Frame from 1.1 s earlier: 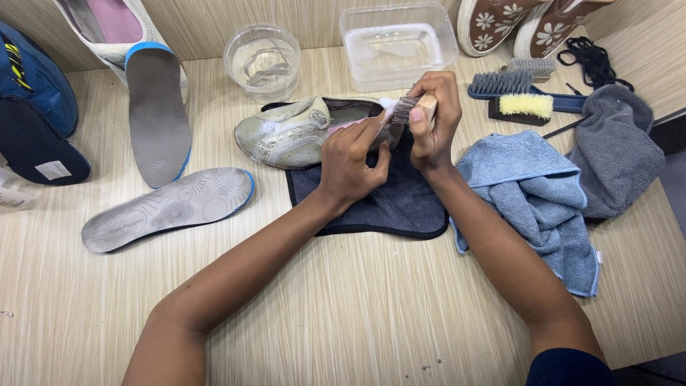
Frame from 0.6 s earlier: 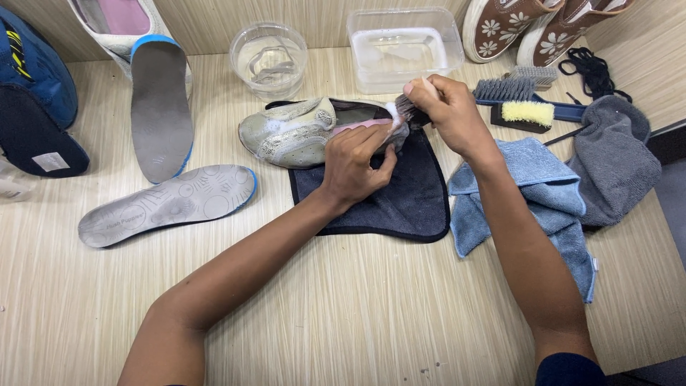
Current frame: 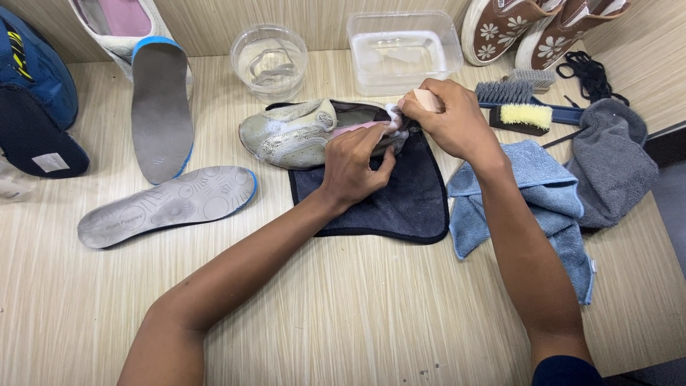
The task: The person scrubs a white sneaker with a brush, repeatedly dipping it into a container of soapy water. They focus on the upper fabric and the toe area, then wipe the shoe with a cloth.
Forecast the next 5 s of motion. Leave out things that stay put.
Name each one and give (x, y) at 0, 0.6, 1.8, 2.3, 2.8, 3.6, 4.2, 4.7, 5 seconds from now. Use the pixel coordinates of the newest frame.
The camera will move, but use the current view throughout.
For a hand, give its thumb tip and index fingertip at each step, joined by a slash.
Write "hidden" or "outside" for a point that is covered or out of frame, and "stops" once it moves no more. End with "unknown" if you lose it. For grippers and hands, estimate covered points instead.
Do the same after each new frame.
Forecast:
left hand: (390, 147)/(394, 124) (389, 145)/(391, 126) (389, 143)/(390, 122) (388, 144)/(400, 105) (389, 148)/(402, 105) (387, 146)/(398, 104) (390, 147)/(384, 121) (391, 143)/(389, 111) (387, 128)/(378, 96)
right hand: (402, 101)/(418, 107) (401, 98)/(421, 107) (425, 80)/(422, 98) (417, 92)/(431, 98) (425, 87)/(425, 92) (421, 88)/(411, 98) (415, 98)/(417, 109) (392, 103)/(401, 117) (411, 91)/(422, 110)

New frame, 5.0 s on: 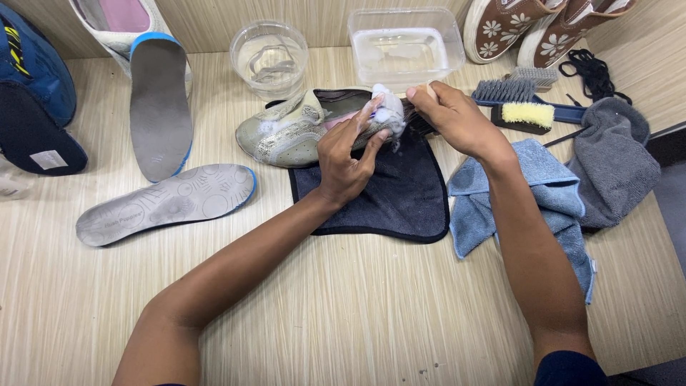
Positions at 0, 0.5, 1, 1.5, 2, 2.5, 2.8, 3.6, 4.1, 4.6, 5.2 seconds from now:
dirty white sneaker: (318, 130) (318, 130) (320, 129) (321, 130) (324, 127) (324, 129) (326, 128) (328, 130) (318, 130) (323, 137) (335, 135)
wooden brush with dark bristles: (420, 110) (415, 108) (425, 106) (422, 112) (425, 115) (428, 112) (435, 100) (445, 122) (445, 122) (445, 122) hidden
light blue microfiber cloth: (522, 207) (522, 207) (522, 207) (522, 207) (522, 207) (522, 207) (522, 207) (515, 206) (421, 175) (440, 183) (439, 158)
left hand: (386, 128)/(378, 96) (384, 130)/(376, 103) (383, 129)/(375, 103) (384, 131)/(379, 107) (387, 130)/(379, 105) (388, 131)/(384, 106) (387, 129)/(383, 105) (391, 130)/(386, 107) (359, 146)/(353, 118) (372, 137)/(354, 148) (378, 147)/(365, 160)
right hand: (411, 91)/(421, 110) (407, 99)/(415, 95) (411, 106)/(434, 91) (419, 111)/(441, 75) (415, 116)/(445, 81) (430, 109)/(439, 78) (449, 73)/(443, 79) (486, 180)/(491, 155) (364, 132)/(370, 87) (385, 134)/(382, 114) (463, 91)/(445, 124)

